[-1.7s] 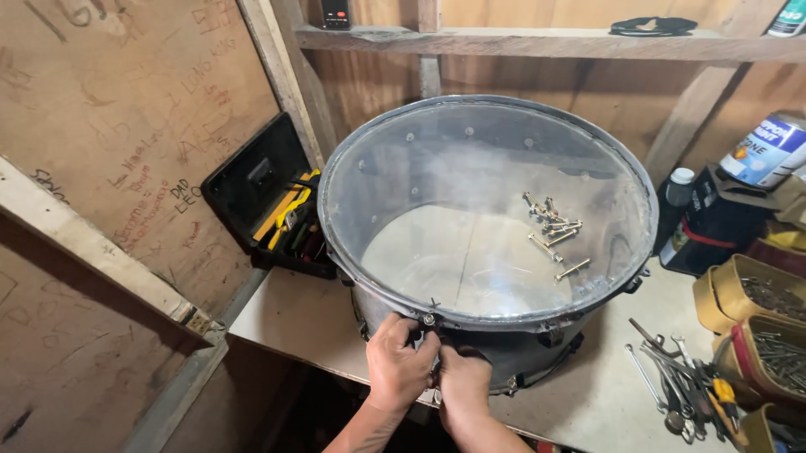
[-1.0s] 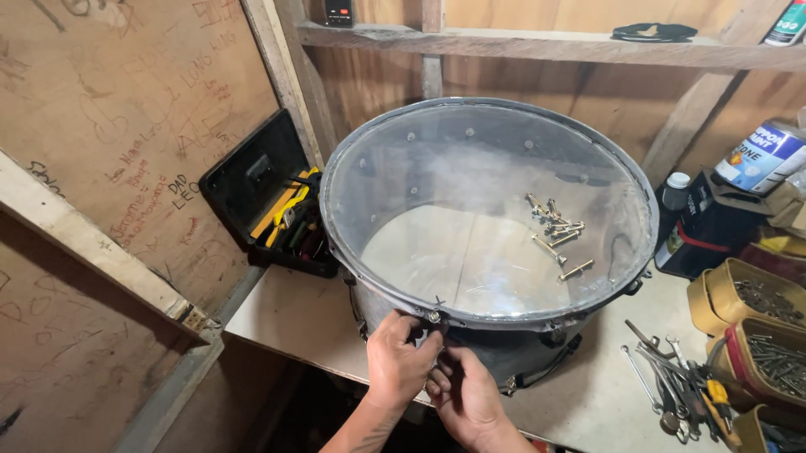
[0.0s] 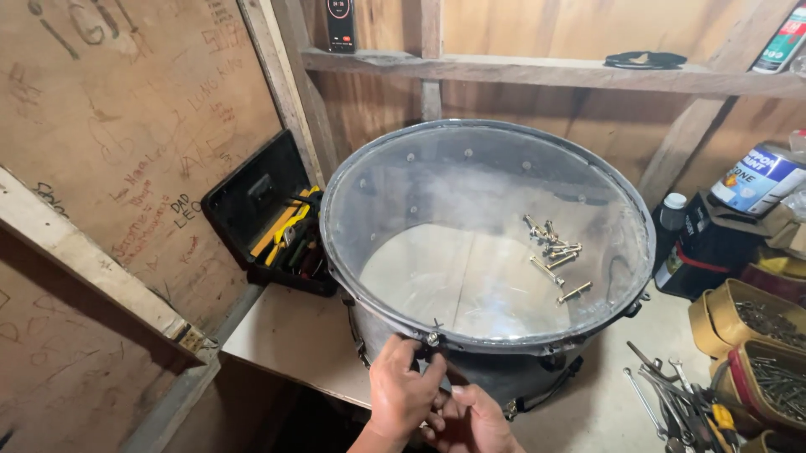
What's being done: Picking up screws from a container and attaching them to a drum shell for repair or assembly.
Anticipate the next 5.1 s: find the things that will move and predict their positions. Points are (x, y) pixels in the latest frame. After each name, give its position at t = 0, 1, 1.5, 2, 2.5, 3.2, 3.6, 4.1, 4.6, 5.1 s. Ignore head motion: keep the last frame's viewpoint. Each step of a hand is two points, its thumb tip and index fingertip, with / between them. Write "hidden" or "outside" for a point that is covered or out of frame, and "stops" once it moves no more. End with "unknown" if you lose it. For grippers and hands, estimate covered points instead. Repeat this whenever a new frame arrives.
right hand: (458, 389)/(432, 357) (461, 393)/(435, 359) (461, 394)/(432, 359) (462, 395)/(434, 359) (464, 389)/(434, 358) (460, 394)/(434, 359) (462, 392)/(429, 361) (460, 388)/(427, 358) (462, 381)/(434, 361) (470, 332)/(445, 361)

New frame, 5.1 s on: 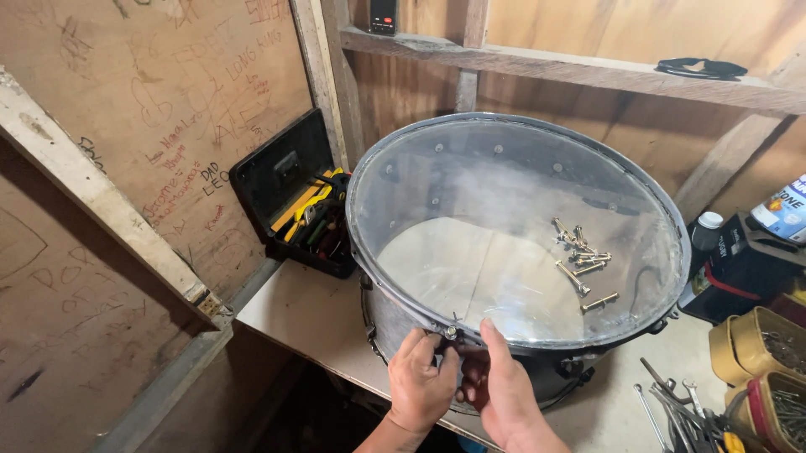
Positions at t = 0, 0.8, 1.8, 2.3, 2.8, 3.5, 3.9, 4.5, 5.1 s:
left hand: (450, 348)/(443, 342) (451, 349)/(442, 343) (452, 348)/(442, 340) (446, 345)/(437, 337) (464, 334)/(445, 332) (459, 339)/(453, 331) stops
right hand: (491, 327)/(462, 353) (485, 329)/(470, 363) (488, 327)/(474, 365) (487, 327)/(463, 357) (490, 328)/(464, 356) (489, 330)/(458, 357) stops

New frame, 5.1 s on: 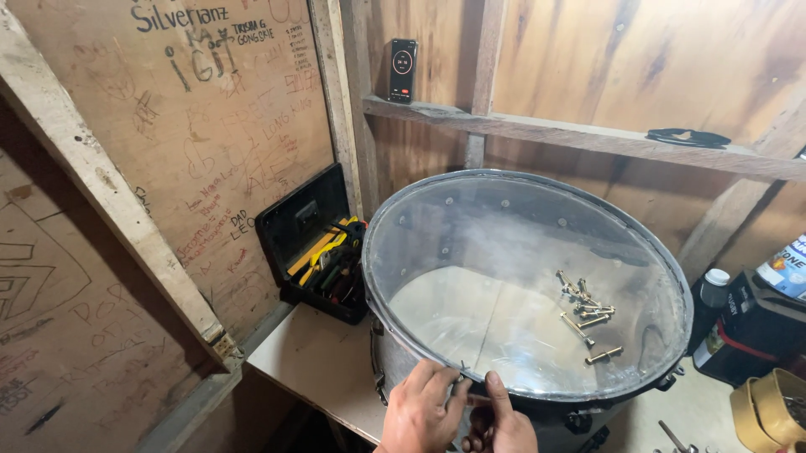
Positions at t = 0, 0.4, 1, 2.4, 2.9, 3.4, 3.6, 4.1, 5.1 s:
left hand: (465, 385)/(458, 373) (468, 385)/(456, 371) (460, 390)/(458, 380) (463, 388)/(455, 382) (457, 396)/(447, 386) (453, 398)/(448, 384) (457, 401)/(447, 386) (454, 398)/(445, 385) (455, 394)/(447, 382)

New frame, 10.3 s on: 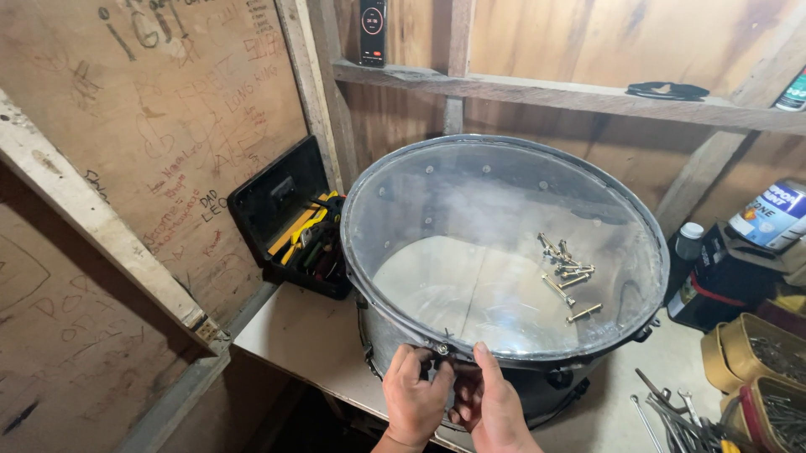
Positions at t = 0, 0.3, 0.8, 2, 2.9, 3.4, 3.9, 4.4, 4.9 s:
black drum with clear head: (501, 273) (501, 273) (501, 273) (495, 274) (511, 287) (515, 276) stops
metal tension screw: (442, 350) (443, 349) (443, 348) (601, 377) stops
metal tension screw: (558, 289) (558, 289) (558, 289) (558, 289) (558, 289) (626, 275) (613, 294) (468, 396) (446, 377)
left hand: (445, 363)/(434, 354) (444, 363)/(436, 357) (443, 362)/(435, 355) (361, 320)/(351, 298) (441, 383)/(432, 366) (438, 407)/(431, 377) (435, 445)/(430, 423) (463, 402)/(461, 388) (429, 364)/(442, 383)
right hand: (482, 347)/(455, 371) (485, 347)/(458, 368) (483, 349)/(454, 367) (518, 426)/(543, 402) (647, 392)/(656, 366) (629, 282)/(628, 262) (602, 305)/(608, 285) (490, 399)/(481, 392) (458, 389)/(460, 373)

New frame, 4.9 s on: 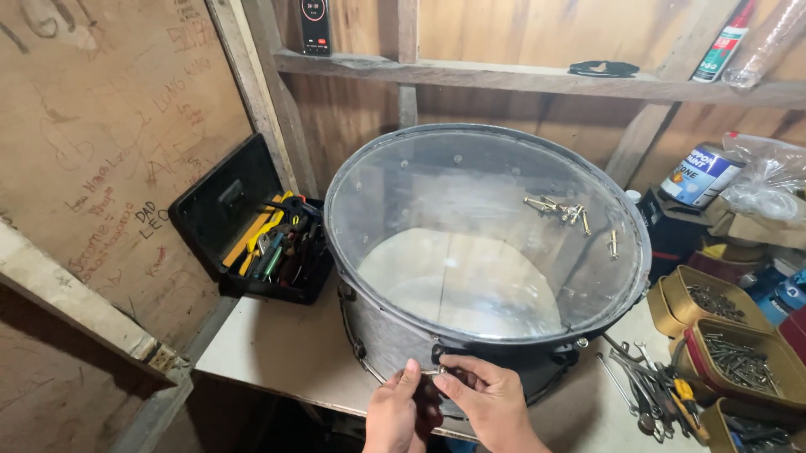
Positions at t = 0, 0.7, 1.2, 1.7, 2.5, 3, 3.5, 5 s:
metal tension screw: (431, 372) (430, 382) (426, 383) (428, 370) (416, 329) (411, 322) (415, 337) (419, 350)
left hand: (411, 361)/(426, 378) (412, 368)/(431, 391) (413, 366)/(430, 392) (405, 352)/(421, 373) (434, 332)/(411, 343) (436, 334)/(417, 327) (432, 339)/(428, 329) (427, 370)/(431, 349)
right hand: (444, 382)/(443, 366) (441, 388)/(440, 370) (443, 399)/(435, 388) (436, 382)/(434, 366) (464, 396)/(458, 388) (443, 369)/(438, 368) stops

